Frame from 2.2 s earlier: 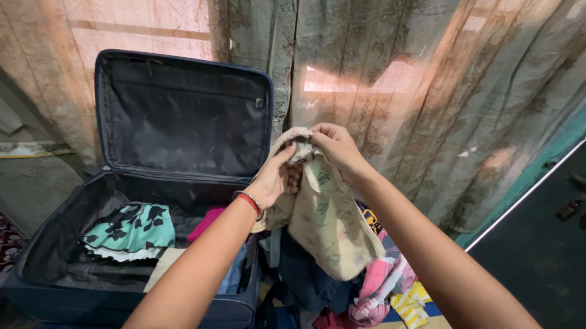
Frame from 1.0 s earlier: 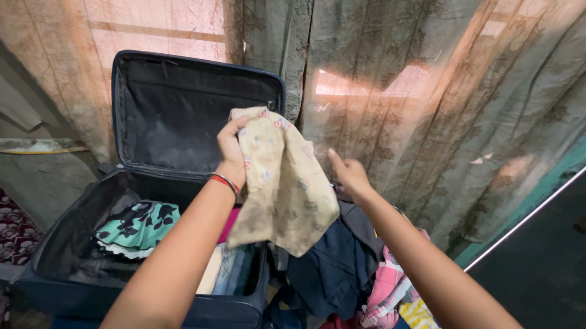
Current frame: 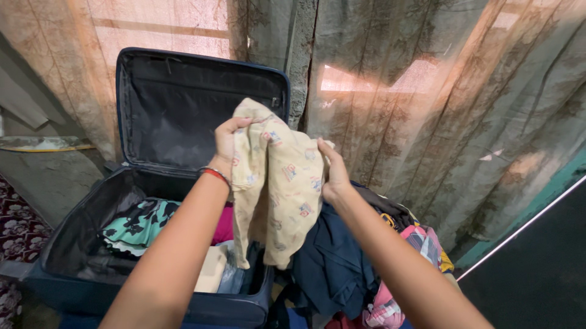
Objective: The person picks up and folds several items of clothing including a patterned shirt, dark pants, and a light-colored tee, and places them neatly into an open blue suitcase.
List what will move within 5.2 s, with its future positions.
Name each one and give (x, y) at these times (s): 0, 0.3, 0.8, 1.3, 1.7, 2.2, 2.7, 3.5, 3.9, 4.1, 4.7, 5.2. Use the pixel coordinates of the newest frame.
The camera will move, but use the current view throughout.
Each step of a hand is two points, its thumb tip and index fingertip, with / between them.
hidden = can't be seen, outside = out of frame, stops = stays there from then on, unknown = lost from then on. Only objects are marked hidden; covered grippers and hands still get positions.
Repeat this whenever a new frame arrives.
cream patterned shorts: (277, 181) (273, 187) (274, 183) (291, 173) (294, 172) (298, 174) (295, 176) (289, 172) (288, 170) (296, 172) (288, 186) (219, 217)
left hand: (247, 118)/(266, 118) (227, 128)/(245, 125) (234, 131)/(230, 111) (238, 127)/(225, 119) (232, 110)/(237, 111) (266, 129)/(253, 100) (288, 133)/(285, 124) (269, 133)/(272, 125) (258, 132)/(274, 134) (263, 128)/(279, 131) (270, 169)/(279, 162) (220, 198)/(230, 199)
right hand: (320, 141)/(306, 145) (338, 128)/(332, 126) (322, 154)/(313, 139) (344, 123)/(350, 118) (359, 116)/(352, 113) (329, 135)/(344, 107) (297, 141)/(298, 119) (315, 166)/(312, 165) (311, 161)/(330, 132) (303, 183)/(298, 166) (302, 167)/(294, 154) (242, 208)/(244, 189)

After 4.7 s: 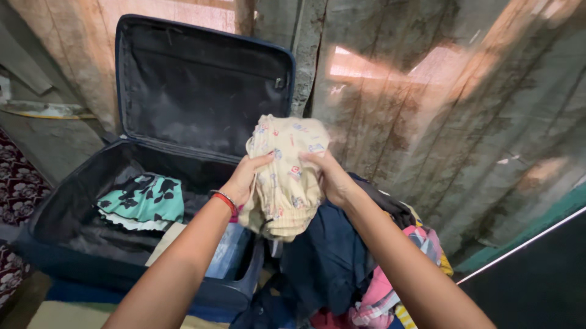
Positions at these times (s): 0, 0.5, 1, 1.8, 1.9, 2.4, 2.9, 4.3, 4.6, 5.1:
cream patterned shorts: (285, 175) (225, 205) (201, 210) (198, 218) (202, 221) (209, 228) (205, 229) (197, 225) stops
dark brown shorts with white side stripes: (380, 198) (380, 198) (380, 198) (380, 198) (380, 198) (380, 198) (380, 198) (370, 191) (379, 200) (388, 188)
left hand: (271, 156)/(281, 150) (221, 182)/(232, 183) (193, 210)/(192, 190) (205, 228)/(199, 191) (210, 232)/(209, 193) (213, 245)/(214, 211) (193, 265)/(212, 222) (367, 199)/(364, 180) (372, 213)/(371, 190) (389, 203)/(366, 166)
right hand: (303, 156)/(297, 142) (242, 194)/(246, 174) (217, 210)/(236, 191) (210, 218)/(226, 191) (209, 218)/(216, 196) (212, 227)/(219, 215) (200, 262)/(219, 225) (382, 196)/(387, 182) (402, 219)/(395, 199) (409, 177)/(409, 173)

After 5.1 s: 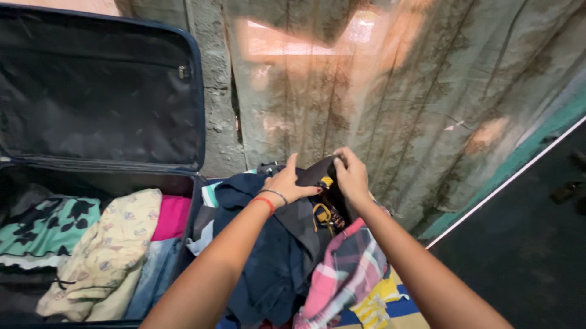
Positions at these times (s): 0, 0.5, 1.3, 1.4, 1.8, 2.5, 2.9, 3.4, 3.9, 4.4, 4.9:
dark brown shorts with white side stripes: (317, 174) (273, 154) (259, 179) (260, 181) (235, 206) (242, 197) (249, 170) (247, 183) (243, 179) (235, 195) (230, 192)
left hand: (316, 192)/(291, 154) (268, 139)/(269, 139) (268, 191)/(268, 161) (259, 171)/(259, 161) (236, 146)/(245, 151) (247, 184)/(247, 163) (207, 136)/(200, 129) (197, 119)/(214, 124) (231, 125)/(234, 133) (225, 116)/(236, 122) (217, 108)/(228, 118)
right hand: (336, 159)/(336, 155) (296, 166)/(294, 139) (279, 133)/(264, 120) (279, 132)/(266, 122) (247, 199)/(228, 159) (271, 115)/(263, 122) (293, 118)/(289, 120) (309, 123)/(294, 126) (270, 117)/(271, 122) (250, 115)/(241, 124) (245, 163)/(257, 155)

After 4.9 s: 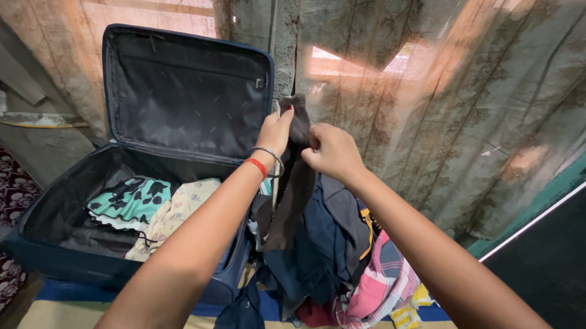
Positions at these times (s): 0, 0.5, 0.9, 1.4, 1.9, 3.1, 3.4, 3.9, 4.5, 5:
dark brown shorts with white side stripes: (293, 174) (295, 154) (315, 167) (305, 162) (313, 170) (283, 153) (265, 158) (227, 188) (226, 202) (231, 200)
left hand: (290, 108)/(295, 118) (266, 94)/(284, 97) (295, 137)/(307, 146) (293, 132)/(298, 131) (294, 152)/(296, 154) (275, 125)/(276, 122) (254, 128)/(261, 128) (228, 189)/(233, 184) (224, 221)/(218, 194) (226, 225)/(227, 207)
right hand: (309, 151)/(318, 146) (304, 147)/(298, 140) (316, 127)/(316, 122) (325, 132)/(320, 133) (324, 132)/(322, 133) (294, 153)/(313, 136) (272, 161)/(274, 148) (236, 191)/(240, 191) (241, 218)/(253, 196) (236, 228)/(244, 213)

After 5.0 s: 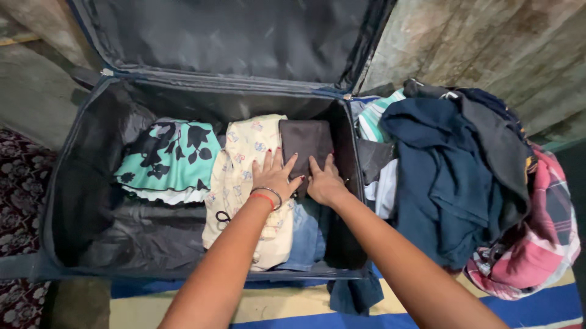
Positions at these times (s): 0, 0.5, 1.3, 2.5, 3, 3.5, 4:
dark brown shorts with white side stripes: (307, 148) (334, 169) stops
navy top with yellow trim and lettering: (505, 121) (505, 121) (507, 131) (542, 106) (532, 124) (490, 124) (497, 159)
left hand: (302, 180)/(295, 154) (321, 144)/(315, 140) (510, 133)/(506, 108) (534, 134)/(529, 67) (500, 81)/(499, 72) (526, 29)/(519, 42) (532, 70)/(521, 56)
right hand: (310, 179)/(313, 157) (323, 153)/(324, 136) (510, 129)/(509, 117) (570, 70)/(559, 73) (564, 66)/(561, 55) (531, 115)/(512, 100) (567, 120)/(582, 44)

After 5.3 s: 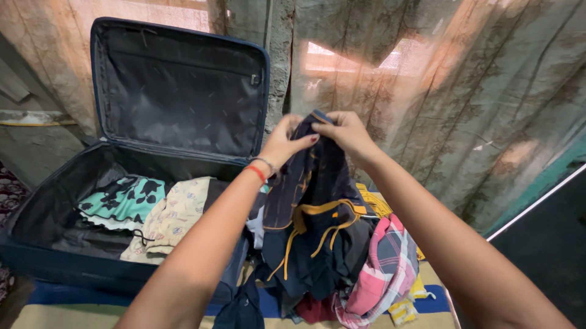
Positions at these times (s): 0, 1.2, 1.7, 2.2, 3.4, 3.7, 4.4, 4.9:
navy top with yellow trim and lettering: (313, 175) (308, 172) (307, 172) (300, 180) (293, 173) (301, 167) (302, 154) (290, 145)
left hand: (312, 135)/(302, 118) (268, 131)/(260, 131) (273, 103)/(277, 114) (317, 113)/(318, 116) (275, 123)/(288, 126) (273, 117)/(294, 139) (294, 143)/(288, 128) (276, 126)/(278, 120)
right hand: (317, 127)/(313, 128) (358, 112)/(357, 116) (354, 112)/(361, 124) (330, 98)/(315, 103) (312, 143)/(307, 162) (314, 135)/(309, 135) (327, 123)/(321, 121) (314, 119)/(315, 110)

